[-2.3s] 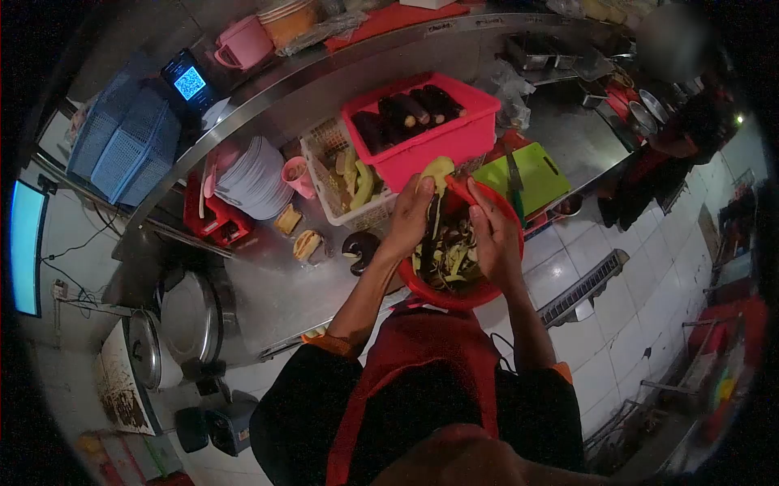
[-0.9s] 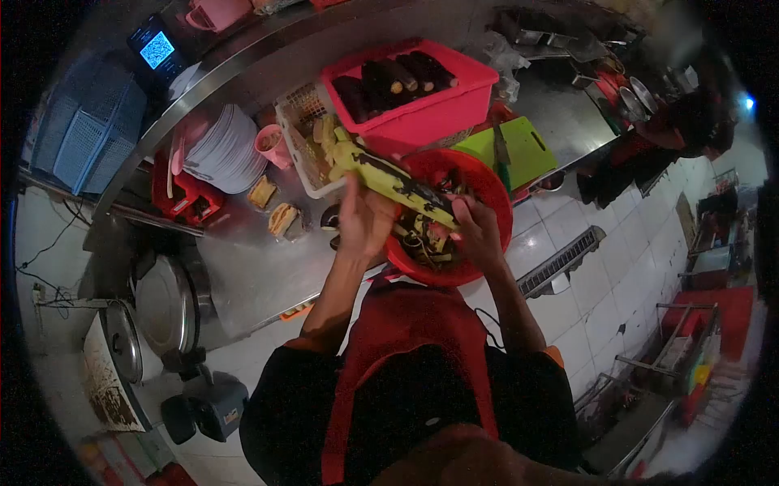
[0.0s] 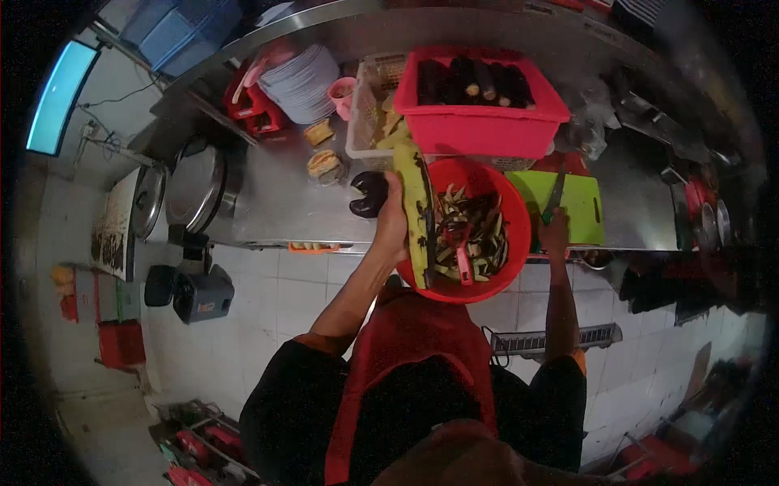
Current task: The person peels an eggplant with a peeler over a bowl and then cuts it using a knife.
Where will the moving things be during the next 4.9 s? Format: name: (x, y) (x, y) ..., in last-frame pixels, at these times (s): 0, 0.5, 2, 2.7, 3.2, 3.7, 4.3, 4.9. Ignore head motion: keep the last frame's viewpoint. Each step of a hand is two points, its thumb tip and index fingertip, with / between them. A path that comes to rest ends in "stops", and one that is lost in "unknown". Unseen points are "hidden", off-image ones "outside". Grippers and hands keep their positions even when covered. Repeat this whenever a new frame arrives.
partly peeled long eggplant: (417, 213) (401, 207) (400, 219) (412, 221) (407, 216) (419, 217) stops
large knife with green handle: (554, 202) (557, 276) (402, 255) (408, 257) (412, 246) (411, 241) (413, 233) (413, 219)
left hand: (388, 173)/(429, 186) (377, 164)/(408, 178) (376, 168)/(412, 183) (391, 170)/(428, 187) (383, 168)/(418, 179) (394, 176)/(431, 184) stops
right hand: (539, 215)/(558, 205) (545, 290)/(552, 262) (433, 299)/(424, 267) (438, 305)/(429, 274) (442, 298)/(436, 268) (432, 291)/(431, 257) (439, 290)/(439, 256) (435, 276)/(436, 244)

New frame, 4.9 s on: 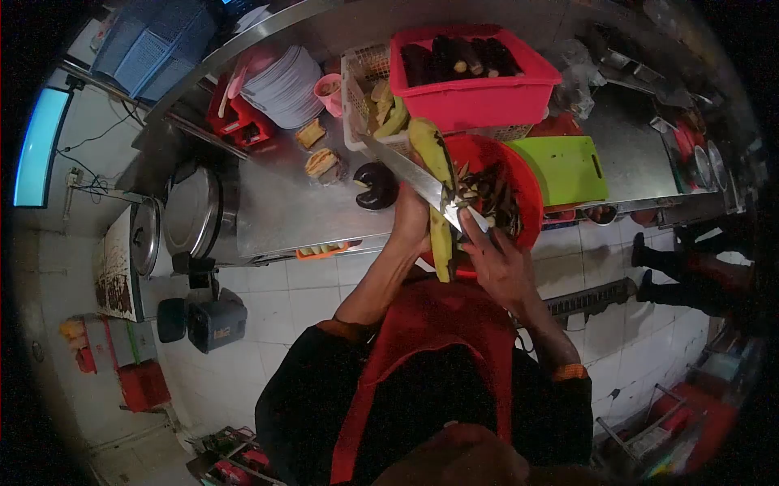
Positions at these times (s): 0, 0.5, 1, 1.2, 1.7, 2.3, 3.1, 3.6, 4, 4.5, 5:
partly peeled long eggplant: (441, 192) (440, 194) (439, 186) (435, 190) (433, 186) (424, 162) (428, 177) stops
large knife with green handle: (436, 196) (478, 180) (445, 233) (478, 210) (466, 226) (470, 215) (455, 230) (456, 221) (458, 216) (460, 207) (460, 207)
left hand: (410, 158)/(444, 159) (417, 153)/(453, 156) (412, 141)/(449, 152) (411, 147)/(446, 152) (406, 149)/(444, 154) (417, 168)/(420, 144) (388, 182)/(413, 153) (407, 190)/(404, 161) (412, 190)/(411, 170) (409, 187)/(409, 165) (397, 188)/(408, 154)
right hand: (464, 251)/(463, 217) (491, 239)/(501, 203) (479, 275)/(474, 244) (490, 262)/(496, 227) (487, 278)/(492, 244) (491, 276)/(495, 243) (478, 286)/(486, 254) (477, 279)/(482, 245) (470, 273)/(481, 235) (470, 272)/(485, 234) (469, 267)/(480, 231)

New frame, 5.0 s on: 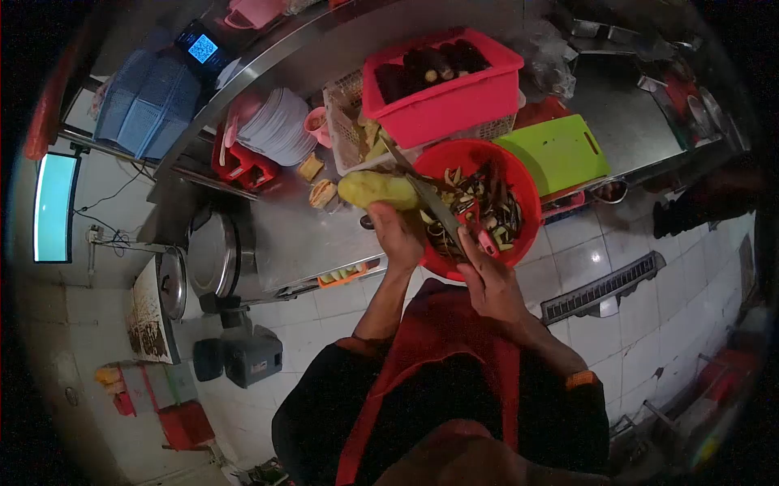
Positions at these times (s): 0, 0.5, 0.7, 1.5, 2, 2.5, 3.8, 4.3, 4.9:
partly peeled long eggplant: (396, 192) (382, 179) (389, 169) (383, 175) (381, 183) (383, 180) (419, 195) (412, 195) (383, 191)
large knife with green handle: (441, 213) (478, 201) (445, 211) (432, 215) (428, 211) (428, 226) (476, 126) (476, 163) (432, 163)
left hand: (372, 206)/(379, 172) (338, 202)/(354, 157) (342, 181)/(366, 146) (338, 186)/(362, 151) (331, 198)/(352, 157) (326, 187)/(346, 156) (382, 166)/(406, 157) (341, 176)/(367, 161) (344, 167)/(380, 157)
right hand: (461, 269)/(464, 232) (483, 245)/(485, 209) (467, 267)/(470, 225) (462, 268)/(464, 227) (456, 267)/(459, 226) (459, 274)/(460, 233) (456, 200)/(488, 148) (456, 214)/(479, 162) (428, 254)/(450, 185)

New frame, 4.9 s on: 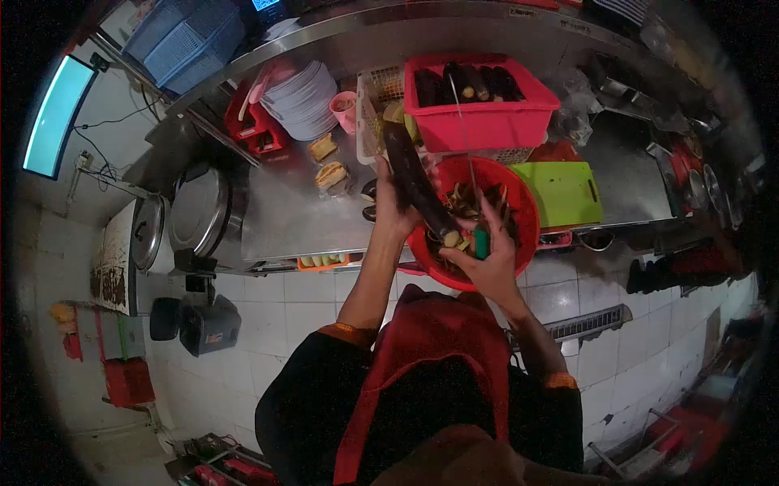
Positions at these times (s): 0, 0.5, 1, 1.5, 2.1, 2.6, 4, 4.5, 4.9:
partly peeled long eggplant: (415, 183) (413, 183) (416, 174) (430, 180) (435, 188) (431, 190) (434, 195) (440, 199) (443, 204)
large knife with green handle: (470, 170) (455, 215) (455, 267) (440, 266) (429, 267) (456, 262) (469, 252) (475, 247) (476, 240)
left hand: (383, 151)/(418, 152) (386, 150)/(425, 156) (396, 142)/(427, 151) (412, 149)/(440, 165) (416, 154)/(449, 160) (413, 157)/(446, 165) (413, 160)/(450, 168) (420, 166)/(458, 177) (423, 168)/(457, 178)
right hand: (445, 252)/(480, 194) (473, 264)/(477, 226) (492, 306)/(483, 271) (480, 304)/(469, 267) (476, 306)/(465, 268) (493, 302)/(483, 266) (511, 293)/(503, 258) (515, 286)/(507, 253) (515, 284)/(509, 246)

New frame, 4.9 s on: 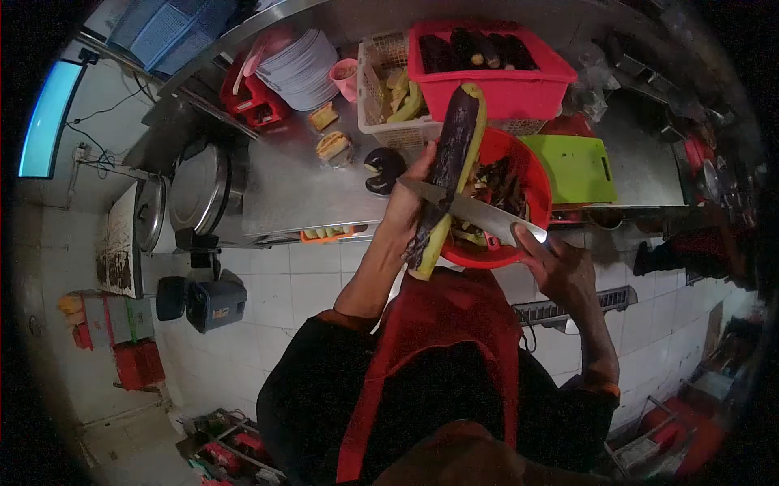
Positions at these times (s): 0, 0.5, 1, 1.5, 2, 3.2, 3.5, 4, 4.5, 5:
partly peeled long eggplant: (449, 179) (451, 187) (453, 190) (457, 190) (464, 198) (430, 146) (429, 138) (421, 140) (423, 148) (424, 149)
large knife with green handle: (484, 217) (496, 212) (503, 207) (511, 194) (516, 178) (495, 207) (503, 210) (495, 235) (484, 246) (485, 247)
left hand: (428, 140)/(465, 150) (432, 150)/(471, 163) (429, 162)/(458, 163) (438, 159)/(474, 182) (445, 160)/(476, 183) (404, 118)/(441, 132) (412, 119)/(432, 123) (396, 108)/(435, 120) stops
right hand: (524, 267)/(519, 227) (530, 257)/(528, 221) (535, 251)/(535, 214) (537, 243)/(540, 206) (544, 230)/(548, 193) (528, 256)/(527, 220) (534, 266)/(534, 227) (532, 278)/(526, 244) (524, 287)/(517, 255) (525, 286)/(519, 255)

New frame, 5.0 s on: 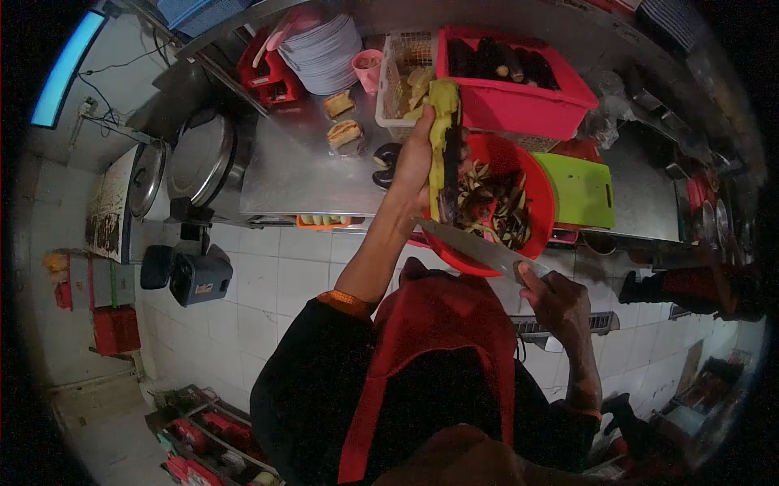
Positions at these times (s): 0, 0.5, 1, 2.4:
partly peeled long eggplant: (446, 149) (454, 154) (469, 165) (477, 162)
large knife with green handle: (491, 255) (489, 252) (482, 247) (505, 222)
left hand: (428, 105)/(458, 118) (438, 111)/(469, 128) (458, 120)/(489, 139) (457, 122)/(497, 137)
right hand: (524, 298)/(523, 266) (518, 293)/(516, 260) (517, 289)/(516, 254) (538, 277)/(543, 243)

